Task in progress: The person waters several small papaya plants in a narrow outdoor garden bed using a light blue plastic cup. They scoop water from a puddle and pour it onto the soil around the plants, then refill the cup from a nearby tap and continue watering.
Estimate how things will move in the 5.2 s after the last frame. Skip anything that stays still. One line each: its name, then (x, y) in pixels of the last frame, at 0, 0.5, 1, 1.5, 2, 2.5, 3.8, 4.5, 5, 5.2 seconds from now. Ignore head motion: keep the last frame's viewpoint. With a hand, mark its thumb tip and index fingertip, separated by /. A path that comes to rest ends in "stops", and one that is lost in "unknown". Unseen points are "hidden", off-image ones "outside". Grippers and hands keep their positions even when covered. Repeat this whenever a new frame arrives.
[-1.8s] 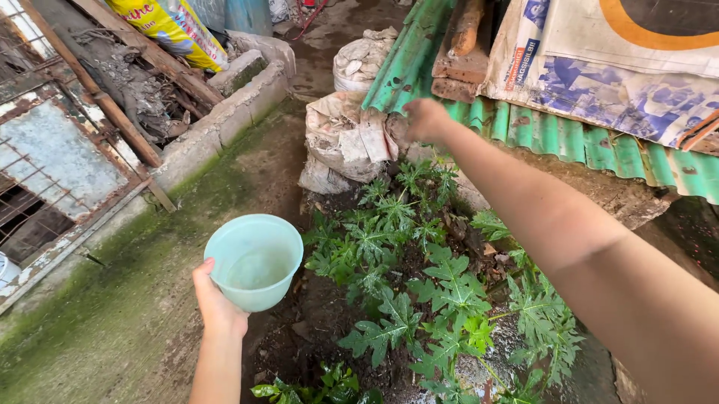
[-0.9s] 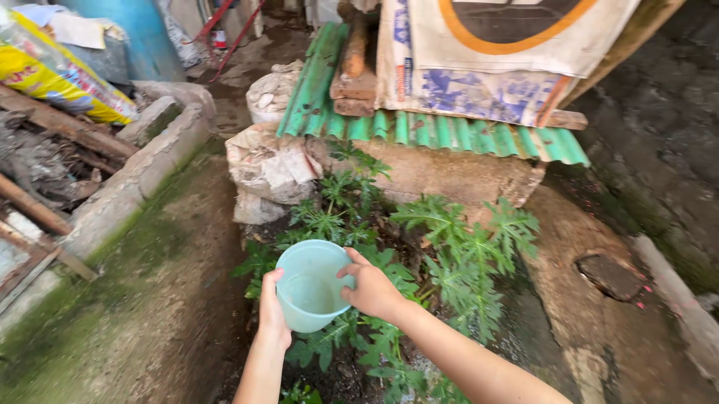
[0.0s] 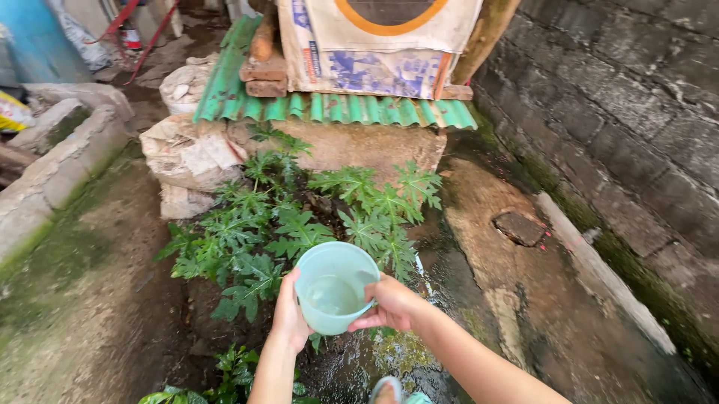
light blue plastic cup: (336, 287) (427, 265) (440, 232) (399, 207) (403, 204) (388, 209) (390, 193) (410, 201) (421, 213) (414, 201)
left hand: (295, 269)/(321, 271) (316, 282)/(317, 283) (328, 255)/(326, 255) (298, 209)/(310, 208) (281, 247)/(283, 252) (261, 272)/(264, 274) (237, 267)/(243, 262) (236, 244)/(240, 241) (289, 224)/(292, 223) (308, 216)/(309, 216)
right hand: (364, 304)/(361, 279) (457, 282)/(454, 253) (471, 231)/(449, 204) (424, 192)/(422, 181) (410, 194)/(397, 179) (410, 199)/(401, 182) (408, 185)/(395, 165) (421, 180)/(410, 170) (414, 185)/(418, 191) (428, 178)/(424, 181)

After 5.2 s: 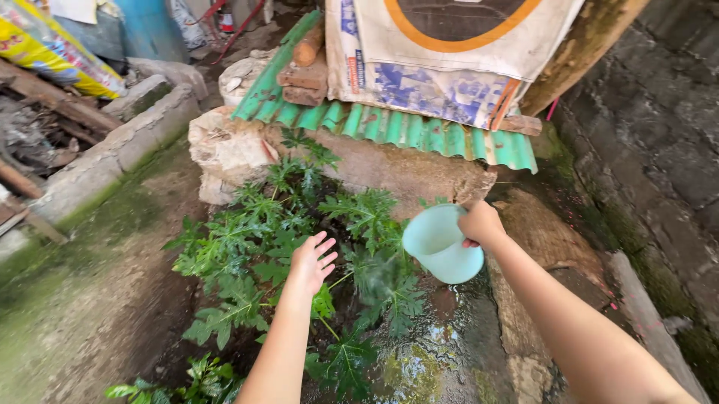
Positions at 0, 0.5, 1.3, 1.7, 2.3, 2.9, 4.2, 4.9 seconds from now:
light blue plastic cup: (443, 244) (485, 260) (445, 249) (501, 319) outside outside hidden hidden
left hand: (319, 237)/(323, 234) (335, 230)/(340, 227) (380, 233)/(378, 241) (467, 288)/(472, 294) outside outside unknown
right hand: (465, 222)/(461, 223) (466, 227)/(465, 228) (483, 255)/(487, 237) (538, 357)/(549, 325) outside unknown

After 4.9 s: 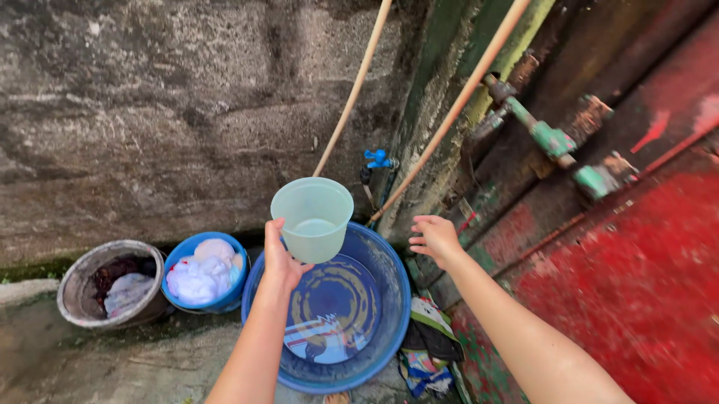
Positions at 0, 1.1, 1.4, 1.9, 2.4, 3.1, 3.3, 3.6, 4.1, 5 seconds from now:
light blue plastic cup: (312, 219) (310, 165) (313, 165) (311, 168) (293, 182) (238, 224) (203, 256) (131, 340) outside outside
beige garden hose: (447, 121) (447, 121) (447, 121) (447, 121) (447, 121) (433, 167) (417, 159) (376, 149) (313, 234) (273, 335)
blue tap handle: (376, 156) (369, 159) (371, 152) (367, 142) (372, 146) stops
left hand: (284, 214)/(286, 220) (291, 159)/(287, 180) (297, 157)/(289, 183) (294, 161)/(287, 187) (276, 187)/(274, 200) (223, 240)/(220, 242) (190, 279)/(187, 284) (124, 368)/(96, 403) outside outside
right hand: (418, 226)/(417, 220) (364, 173)/(381, 171) (356, 166)/(374, 172) (354, 167)/(376, 164) (381, 248)/(384, 251) (326, 214)/(323, 216) (299, 215)/(287, 214) (256, 243)/(227, 250) (187, 381)/(151, 396) outside

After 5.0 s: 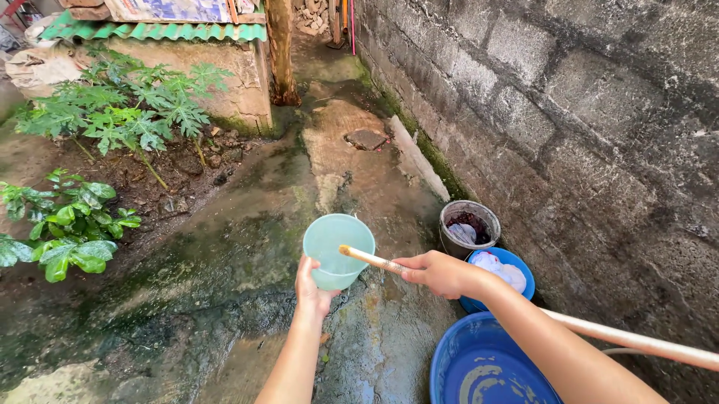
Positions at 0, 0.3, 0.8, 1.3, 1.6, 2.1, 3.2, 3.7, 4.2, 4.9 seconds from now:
light blue plastic cup: (338, 251) (336, 250) (342, 249) (343, 244) (342, 245) (345, 241) (372, 240) (412, 233) (459, 233) (525, 254)
beige garden hose: (579, 325) (575, 325) (589, 330) (617, 339) (631, 345) (632, 347) (699, 364) outside outside outside
left hand: (320, 261)/(310, 245) (318, 259)/(309, 250) (325, 255)/(317, 251) (326, 252)/(322, 247) (324, 252)/(319, 247) (327, 253)/(323, 249) (352, 252)/(344, 245) (394, 242)/(385, 234) (443, 238)/(435, 232) (504, 260)/(493, 253)
right hand: (403, 274)/(395, 264) (402, 271)/(396, 260) (410, 271)/(404, 259) (412, 264)/(407, 255) (413, 264)/(409, 254) (415, 266)/(409, 254) (446, 267)/(439, 256) (494, 265)/(485, 255) (555, 272)/(542, 260) (648, 331)/(636, 318)

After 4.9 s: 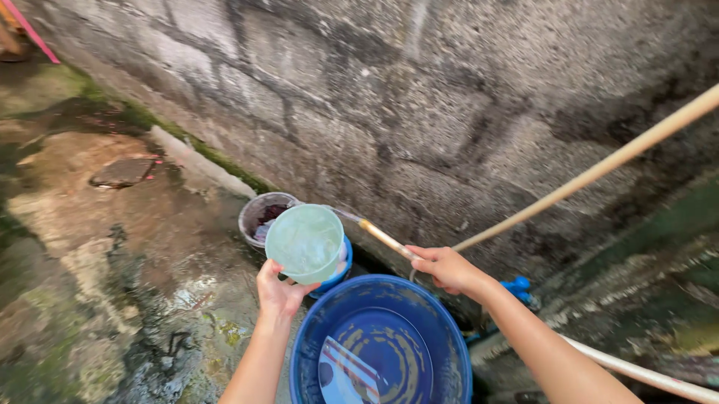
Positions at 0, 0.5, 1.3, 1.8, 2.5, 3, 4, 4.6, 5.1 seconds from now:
light blue plastic cup: (306, 244) (367, 245) (423, 255) (410, 253) (402, 244) (322, 269) outside outside outside
beige garden hose: (590, 353) (609, 364) (610, 333) (610, 333) (610, 333) (610, 333) hidden hidden hidden
blue tap handle: (518, 286) (518, 286) (523, 291) (507, 287) (538, 276) (538, 276) hidden hidden hidden
left hand: (281, 268)/(282, 255) (343, 259)/(341, 251) (401, 265)/(407, 253) (388, 265)/(396, 250) (378, 261)/(380, 245) (287, 288)/(303, 278) outside outside outside
right hand: (414, 262)/(409, 250) (460, 326)/(451, 312) (508, 306)/(508, 303) (496, 288)/(509, 299) (456, 225)/(430, 239) (346, 272)/(346, 261) outside outside outside

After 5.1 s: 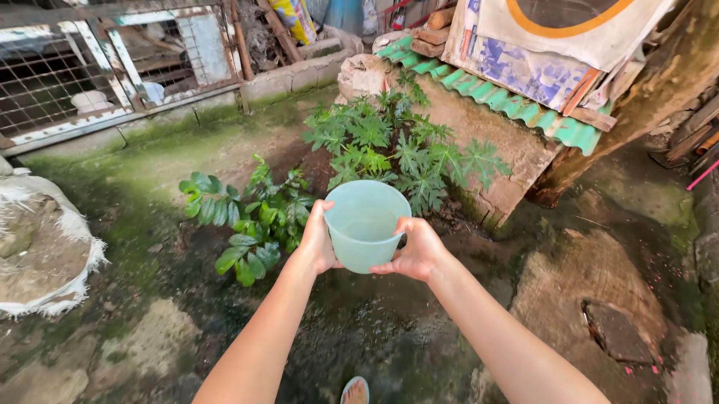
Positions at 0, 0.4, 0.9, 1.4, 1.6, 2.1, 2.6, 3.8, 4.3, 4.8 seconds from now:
light blue plastic cup: (366, 226) (391, 156) (434, 124) (486, 112) (501, 107) (510, 116) (508, 119) (507, 121) (499, 135) (514, 115)
left hand: (335, 198)/(346, 211) (362, 150)/(370, 165) (407, 120)/(410, 137) (467, 110)/(465, 109) (484, 103)/(485, 99) (492, 118)/(494, 112) (484, 125)/(484, 125) (488, 122)/(487, 126) (452, 126)/(452, 126) (386, 161)/(385, 158)
right hand: (392, 231)/(392, 217) (411, 170)/(408, 170) (441, 151)/(435, 156) (495, 136)/(496, 143) (510, 133)/(514, 140) (520, 140)/(522, 136) (515, 144)/(514, 140) (502, 121)/(498, 130) (501, 128)/(498, 134) (424, 163)/(420, 165)

